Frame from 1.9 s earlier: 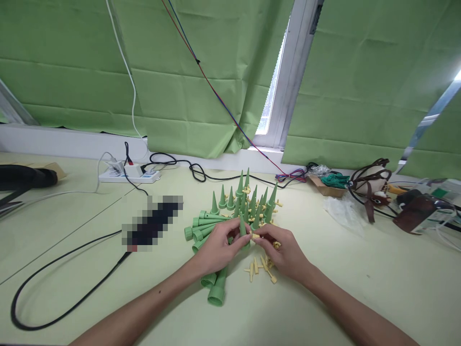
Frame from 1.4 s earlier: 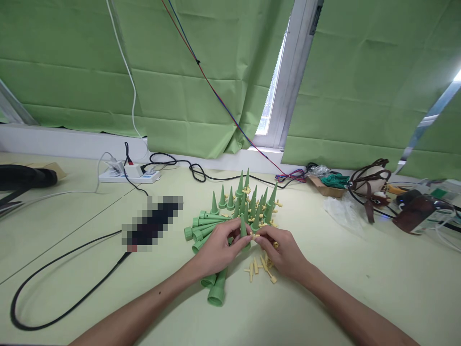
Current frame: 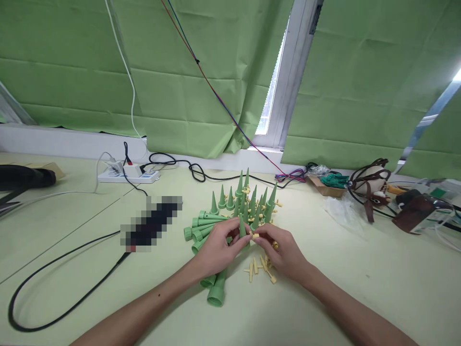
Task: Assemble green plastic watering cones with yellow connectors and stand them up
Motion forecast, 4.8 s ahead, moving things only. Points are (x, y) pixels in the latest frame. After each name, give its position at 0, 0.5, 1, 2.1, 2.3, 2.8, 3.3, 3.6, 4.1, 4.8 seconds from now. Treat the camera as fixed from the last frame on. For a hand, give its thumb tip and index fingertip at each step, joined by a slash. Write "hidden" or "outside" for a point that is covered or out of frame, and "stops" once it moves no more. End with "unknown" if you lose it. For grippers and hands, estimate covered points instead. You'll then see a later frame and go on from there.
right hand: (257, 237)/(254, 241) (257, 235)/(268, 252) (256, 236)/(255, 241) (256, 238)/(261, 251) (255, 240)/(252, 239) (256, 241)/(256, 246) (256, 241)/(263, 253) (254, 242)/(252, 243) (255, 242)/(257, 247) (256, 242)/(259, 249)

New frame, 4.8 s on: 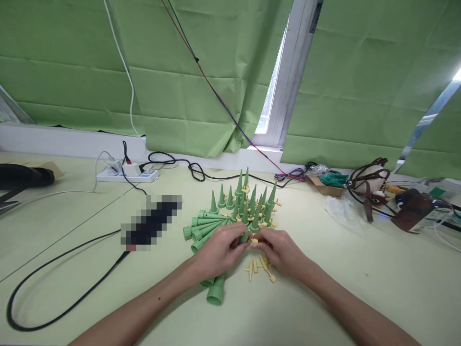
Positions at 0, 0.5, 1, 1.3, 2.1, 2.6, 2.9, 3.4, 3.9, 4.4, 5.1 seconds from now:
green plastic watering cone: (245, 236) (245, 238) (245, 239) (245, 241) (244, 245) (244, 245) (245, 245) (245, 241) (248, 240) (253, 237) (254, 231)
small yellow connector: (254, 241) (254, 242) (255, 242) (255, 242) (255, 243) (254, 243) (255, 243) (254, 242) hidden hidden (262, 225)
left hand: (248, 240)/(252, 245) (246, 242)/(252, 246) (247, 242)/(252, 247) (245, 243)/(253, 248) (243, 245)/(252, 250) (244, 245)/(251, 251) (245, 245)/(251, 251) (249, 241)/(251, 247) (249, 246)/(255, 236) (248, 240)/(254, 229) (245, 233)/(249, 230)
right hand: (256, 241)/(259, 249) (255, 242)/(258, 250) (255, 243)/(263, 253) (255, 243)/(265, 254) (254, 244)/(265, 255) (254, 245)/(265, 257) (254, 244)/(267, 257) (253, 239)/(261, 251) (253, 241)/(251, 238) (260, 234)/(257, 233) (262, 225)/(262, 232)

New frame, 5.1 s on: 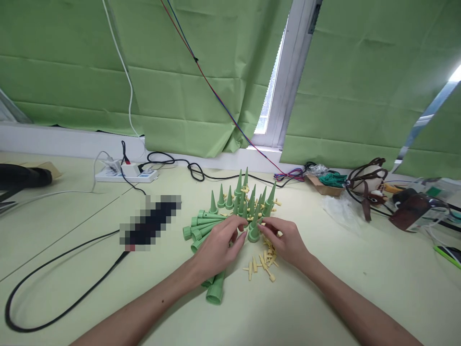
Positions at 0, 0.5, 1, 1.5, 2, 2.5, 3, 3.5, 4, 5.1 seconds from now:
green plastic watering cone: (254, 231) (248, 232) (245, 220) stops
green plastic watering cone: (216, 286) (216, 286) (216, 286) (216, 286) (216, 286) (215, 287) (225, 275) (239, 249) (240, 245) (244, 236)
left hand: (244, 232)/(249, 229) (246, 237)/(248, 239) (246, 227)/(242, 234) (244, 226)/(246, 220) (238, 244)/(220, 253) (226, 257)/(216, 265) (238, 245)/(234, 255) (241, 233)/(239, 238) (235, 223)/(231, 231) (243, 227)/(238, 235)
right hand: (261, 225)/(262, 232) (252, 233)/(246, 233) (268, 220)/(262, 218) (270, 216)/(267, 221) (265, 223)/(262, 228) (270, 216)/(267, 222) (269, 218)/(269, 226) (264, 228)/(264, 235) (252, 244)/(244, 245) (268, 224)/(267, 229)

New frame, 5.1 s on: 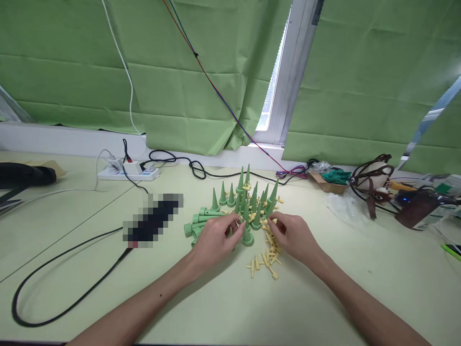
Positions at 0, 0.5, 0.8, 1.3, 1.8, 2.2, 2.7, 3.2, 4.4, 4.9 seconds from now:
green plastic watering cone: (246, 234) (239, 239) (240, 239) (240, 238) (237, 240) (238, 239) (240, 239) (242, 232) (245, 229) (246, 230)
small yellow connector: hidden hidden hidden (264, 230) (256, 236) (256, 232) (258, 234) (262, 226) (254, 236) (255, 237)
left hand: (245, 225)/(240, 233) (244, 224)/(242, 229) (244, 225)/(241, 229) (242, 221)/(236, 231) (249, 235)/(248, 241) (247, 233)/(249, 238) (243, 224)/(242, 232) (249, 230)/(237, 235) (248, 229)/(237, 240) (248, 232)/(237, 243)
right hand: (270, 222)/(269, 227) (269, 235)/(274, 238) (271, 236)/(276, 240) (263, 230)/(269, 239) (257, 239)/(258, 241) (257, 236)/(258, 234) (259, 235)/(259, 237) (263, 227)/(264, 234) (259, 234)/(259, 241) (259, 235)/(260, 243)

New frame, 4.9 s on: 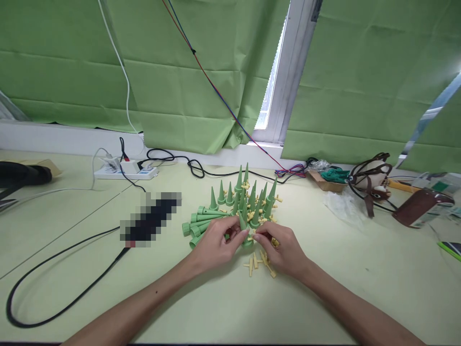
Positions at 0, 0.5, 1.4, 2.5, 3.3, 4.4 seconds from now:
green plastic watering cone: (244, 229) (244, 230) (244, 228) (252, 225) (254, 238) (254, 227)
small yellow connector: (253, 235) (252, 238) (252, 231) (261, 221) (260, 226) (264, 223)
left hand: (246, 231)/(235, 242) (247, 232)/(235, 243) (248, 228)/(236, 240) (246, 233)/(253, 223) (252, 228)/(239, 243) (256, 241)/(247, 225)
right hand: (257, 234)/(258, 242) (257, 235)/(258, 243) (257, 231)/(257, 239) (260, 220)/(263, 231) (262, 224)/(263, 233) (264, 223)/(265, 233)

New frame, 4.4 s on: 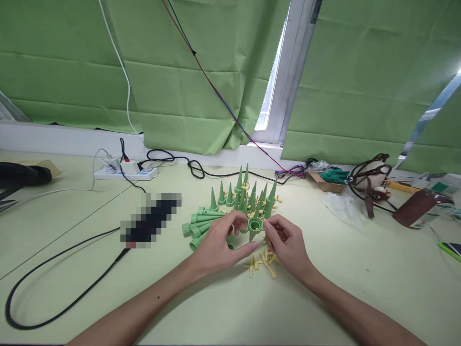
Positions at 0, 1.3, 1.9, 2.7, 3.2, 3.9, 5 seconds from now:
green plastic watering cone: (254, 228) (252, 228) (254, 231) (260, 227) (258, 240) (255, 236) (254, 235)
left hand: (256, 241)/(247, 226) (257, 240)/(242, 251) (255, 246)/(249, 243) (250, 229)/(248, 245) (256, 234)/(247, 244) (248, 239)/(250, 239) (254, 229)/(250, 244)

